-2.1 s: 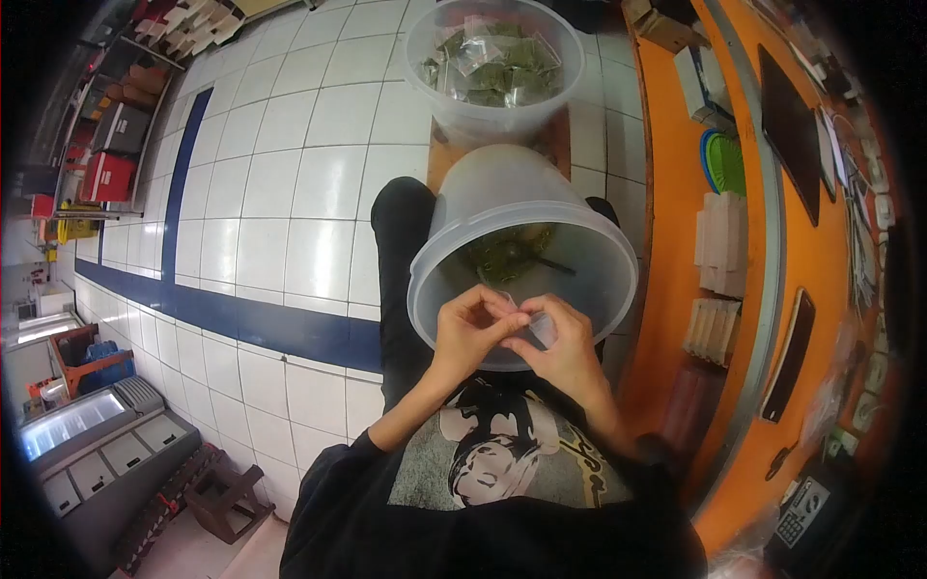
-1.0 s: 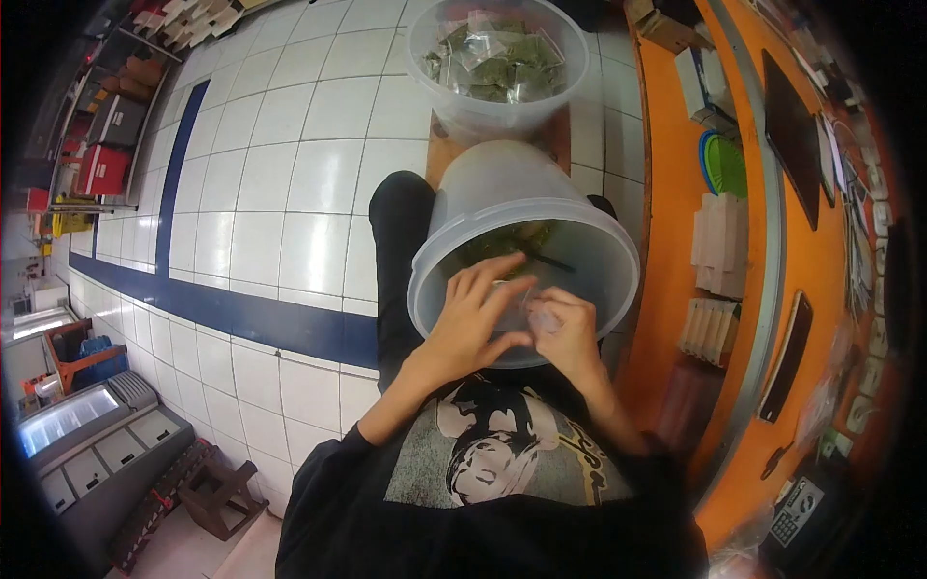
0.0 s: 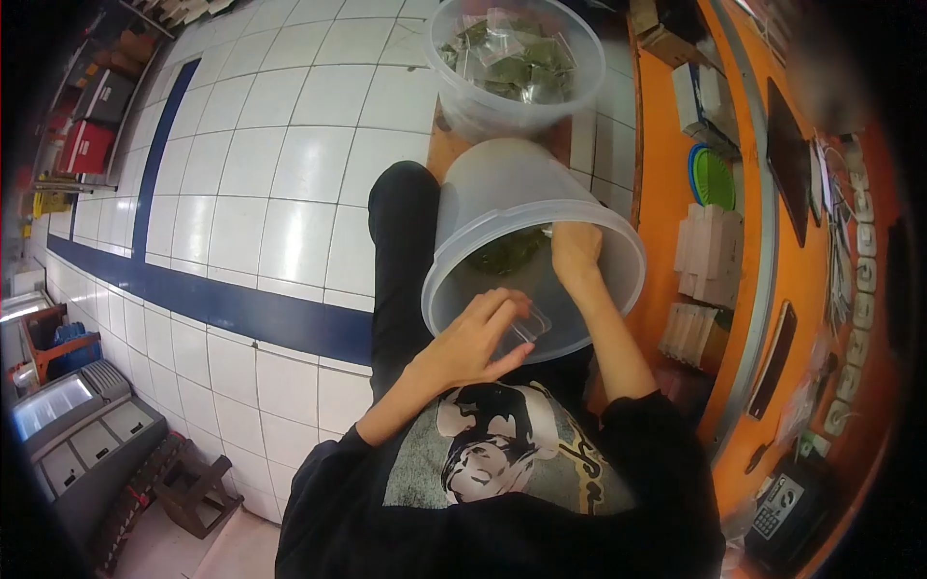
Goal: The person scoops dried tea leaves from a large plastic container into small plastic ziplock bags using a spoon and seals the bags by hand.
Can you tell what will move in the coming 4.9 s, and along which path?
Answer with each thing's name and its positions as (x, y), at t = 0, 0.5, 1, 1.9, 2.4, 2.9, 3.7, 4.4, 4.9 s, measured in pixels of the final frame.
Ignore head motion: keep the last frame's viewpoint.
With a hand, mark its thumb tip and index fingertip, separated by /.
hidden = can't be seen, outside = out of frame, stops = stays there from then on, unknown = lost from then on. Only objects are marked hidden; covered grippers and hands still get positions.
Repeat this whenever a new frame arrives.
small clear ziplock bag: (527, 327) (533, 336) (501, 289) (488, 272) (494, 267) (508, 262) (500, 281) (529, 290) (532, 290)
stack of empty clear ziplock bags: (549, 232) (542, 240) (545, 234) (563, 239) (544, 261) (543, 285) (512, 276) (586, 288) (580, 290)
left hand: (524, 342)/(523, 309) (532, 358)/(533, 324) (512, 309)/(498, 273) (498, 294)/(472, 255) (500, 282)/(476, 242) (515, 281)/(495, 256) (470, 278)/(485, 255) (520, 282)/(517, 276) (520, 278)/(519, 280)
right hand: (564, 221)/(561, 214) (545, 258)/(551, 245) (545, 247)/(543, 241) (558, 248)/(554, 238) (562, 261)/(554, 248) (540, 279)/(543, 227) (517, 285)/(516, 276) (556, 290)/(557, 289) (552, 287)/(551, 287)

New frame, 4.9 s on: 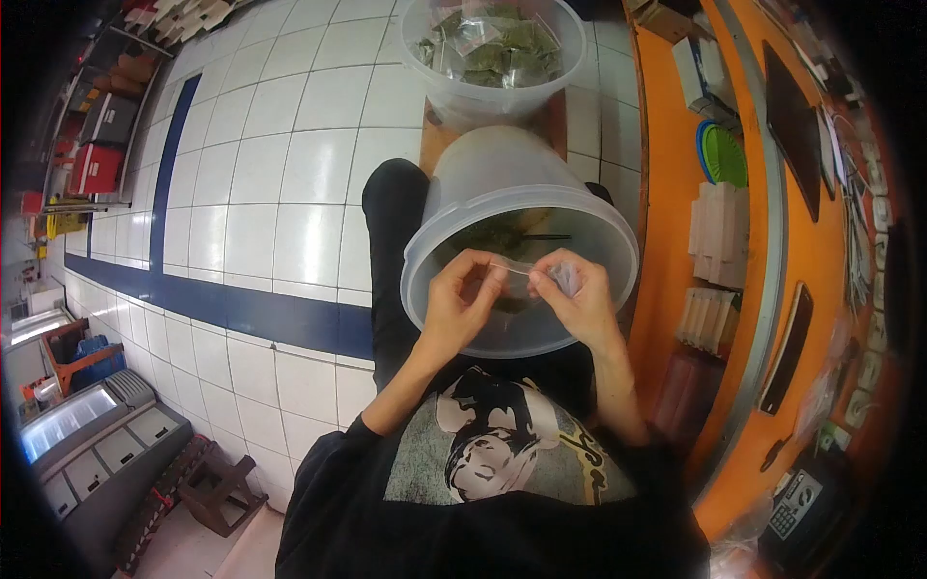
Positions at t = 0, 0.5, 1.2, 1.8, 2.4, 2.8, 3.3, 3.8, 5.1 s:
small clear ziplock bag: (514, 281) (519, 314) hidden hidden hidden hidden hidden hidden hidden
small clear ziplock bag: hidden hidden hidden (514, 284) (505, 314) hidden hidden hidden hidden
stack of empty clear ziplock bags: (566, 278) (562, 300) (549, 314) (547, 294) (574, 321) hidden hidden hidden hidden
left hand: (500, 269)/(501, 271) (507, 312)/(510, 296) (502, 296)/(503, 260) (501, 288)/(493, 284) (489, 303)/(497, 292) (348, 360)/(341, 356) (331, 420)/(325, 414) (330, 426)/(325, 420) (368, 381)/(371, 370)
right hand: (536, 276)/(535, 277) (532, 309)/(538, 308) (527, 327)/(528, 284) (534, 285)/(546, 269) (563, 293)/(560, 286) (576, 435)/(575, 434) (531, 457)/(530, 458) (531, 453)/(531, 454) (539, 448)/(543, 448)

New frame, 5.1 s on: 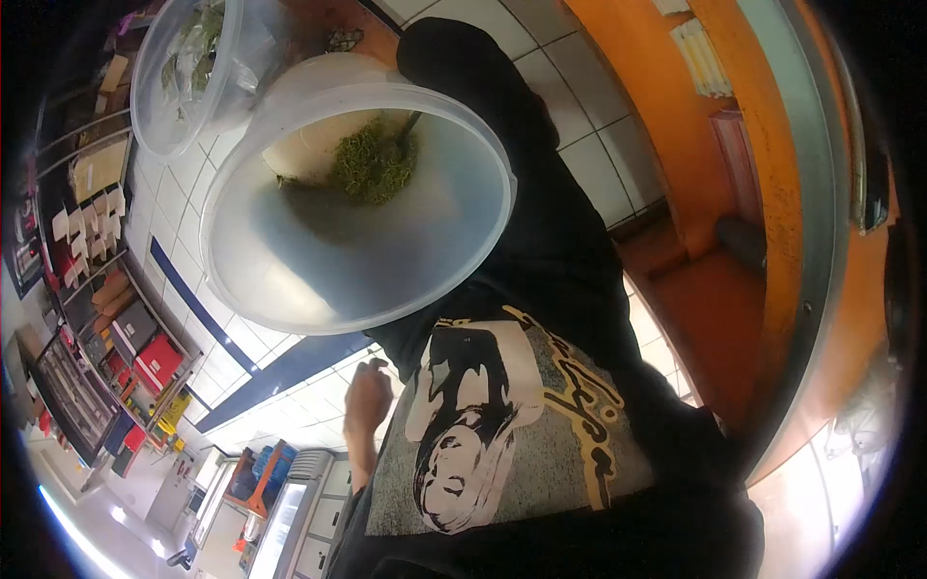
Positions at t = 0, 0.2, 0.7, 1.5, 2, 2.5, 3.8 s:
black spoon: (404, 133) (404, 133) (404, 133) (404, 133) (404, 133) (404, 133) (376, 156)
small clear ziplock bag: hidden (370, 390) (416, 313) (393, 270) (368, 266) (348, 292) (320, 331)
stack of empty clear ziplock bags: hidden hidden (495, 298) (449, 292) hidden hidden (381, 133)
left hand: (379, 374)/(380, 360) (387, 378)/(385, 354) (436, 323)/(400, 301) (411, 286)/(398, 280) (369, 289)/(342, 277) (377, 305)/(326, 274) (345, 346)/(315, 326)
right hand: (619, 314)/(624, 311) (631, 274)/(636, 267) (450, 324)/(454, 311) (427, 283)/(414, 272) (411, 269)/(388, 268) (337, 243)/(339, 231) (383, 156)/(380, 155)

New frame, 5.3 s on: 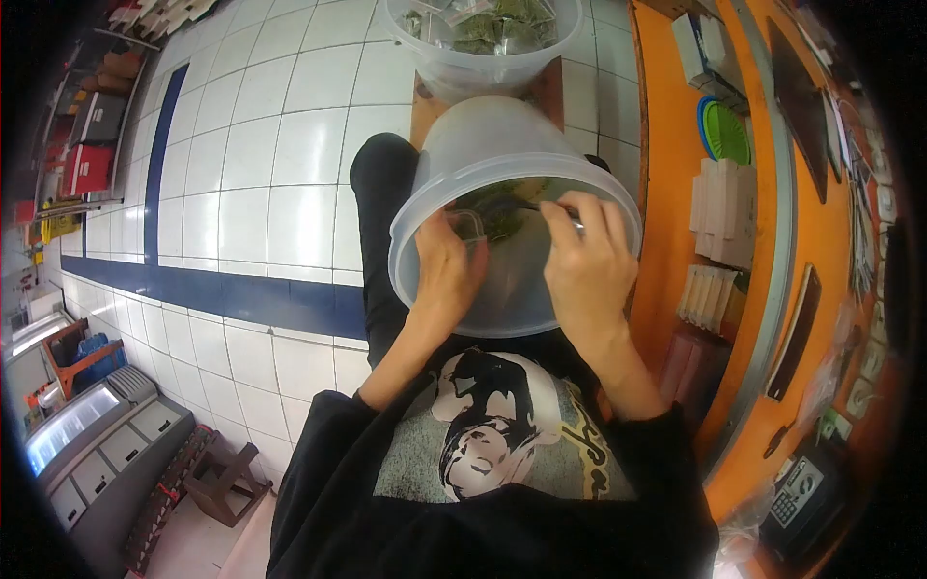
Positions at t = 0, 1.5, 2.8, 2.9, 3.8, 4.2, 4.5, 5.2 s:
small clear ziplock bag: (466, 230) (493, 262) hidden hidden hidden hidden hidden hidden
small clear ziplock bag: hidden hidden hidden hidden (502, 264) (511, 275) (521, 259) (493, 242)
stack of empty clear ziplock bags: (577, 224) (543, 271) (518, 292) (518, 296) (536, 275) (545, 260) (577, 241) (549, 293)
left hand: (477, 242)/(450, 195) (504, 267)/(465, 223) (491, 271)/(498, 264) (488, 266)/(497, 253) (489, 270)/(488, 259) (499, 279)/(496, 267) (497, 275)/(487, 266) (507, 278)/(489, 269)
right hand: (556, 234)/(551, 209) (521, 266)/(518, 237) (509, 287)/(527, 247) (511, 285)/(526, 264) (537, 276)/(542, 264) (522, 272)/(545, 227) (572, 256)/(576, 219) (519, 291)/(523, 275)

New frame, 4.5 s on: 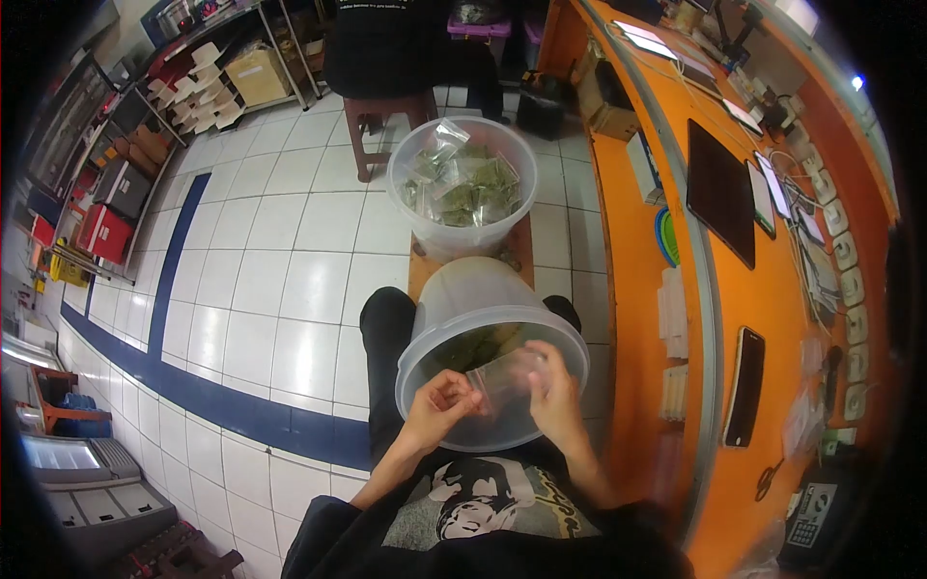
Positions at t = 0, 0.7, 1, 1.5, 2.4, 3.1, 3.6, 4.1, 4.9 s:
small clear ziplock bag: (492, 382) (471, 371) (484, 365) (483, 369) (479, 389) (371, 407) (381, 414) (399, 407) (385, 396)
stack of empty clear ziplock bags: (533, 365) (514, 404) hidden hidden hidden hidden hidden hidden hidden
left hand: (476, 395)/(468, 390) (483, 397)/(470, 392) (490, 392)/(484, 386) (474, 384)/(467, 368) (473, 402)/(473, 366) (347, 393)/(343, 361) (349, 398)/(349, 359) (371, 397)/(369, 356) (374, 397)/(371, 352)
right hand: (531, 376)/(530, 349) (491, 405)/(493, 392) (499, 392)/(499, 384) (500, 394)/(496, 389) (507, 371)/(507, 368) (464, 357)/(458, 347) (455, 321)/(452, 319) (482, 315)/(481, 313) (501, 324)/(499, 321)

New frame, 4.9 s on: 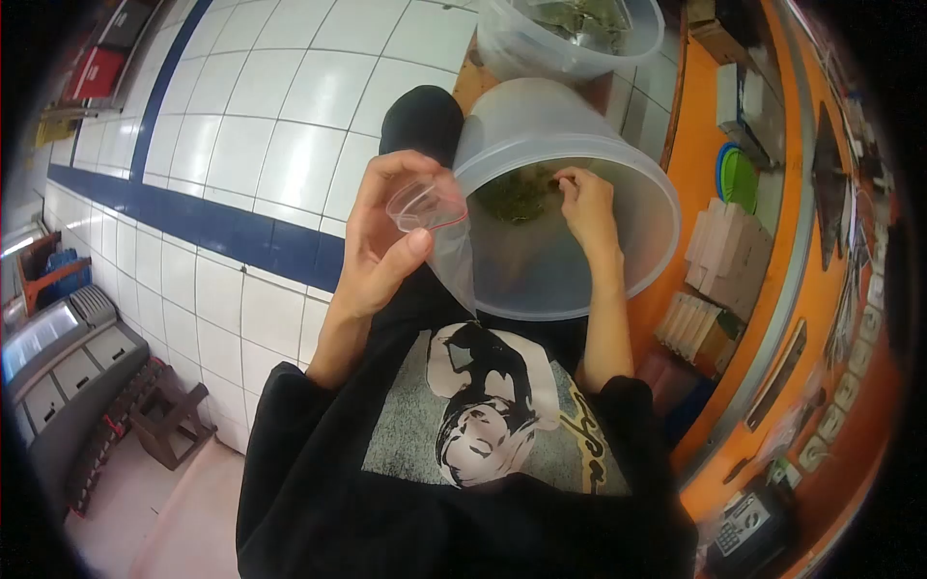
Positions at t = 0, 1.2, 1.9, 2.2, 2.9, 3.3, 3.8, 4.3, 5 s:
black spoon: hidden hidden (553, 187) (541, 186) (548, 180) (572, 183) (582, 213) hidden hidden
small clear ziplock bag: (439, 232) (419, 246) (535, 291) (532, 273) (514, 239) (512, 210) (509, 202) (530, 216) (563, 243)
stack of empty clear ziplock bags: hidden hidden (587, 183) (546, 217) (567, 214) (593, 219) hidden hidden (618, 268)
left hand: (427, 232)/(424, 156) (410, 256)/(396, 192) (537, 311)/(532, 290) (538, 292)/(529, 274) (527, 255)/(517, 227) (519, 225)/(503, 168) (522, 217)/(500, 162) (543, 227)/(529, 182) (547, 239)/(538, 213)
right hand: (574, 174)/(570, 169) (547, 179)/(543, 167) (576, 173)/(571, 177) (556, 178)/(548, 180) (576, 178)/(566, 177) (604, 175)/(593, 175) (597, 222)/(593, 213) (555, 257)/(562, 191) (595, 251)/(602, 233)

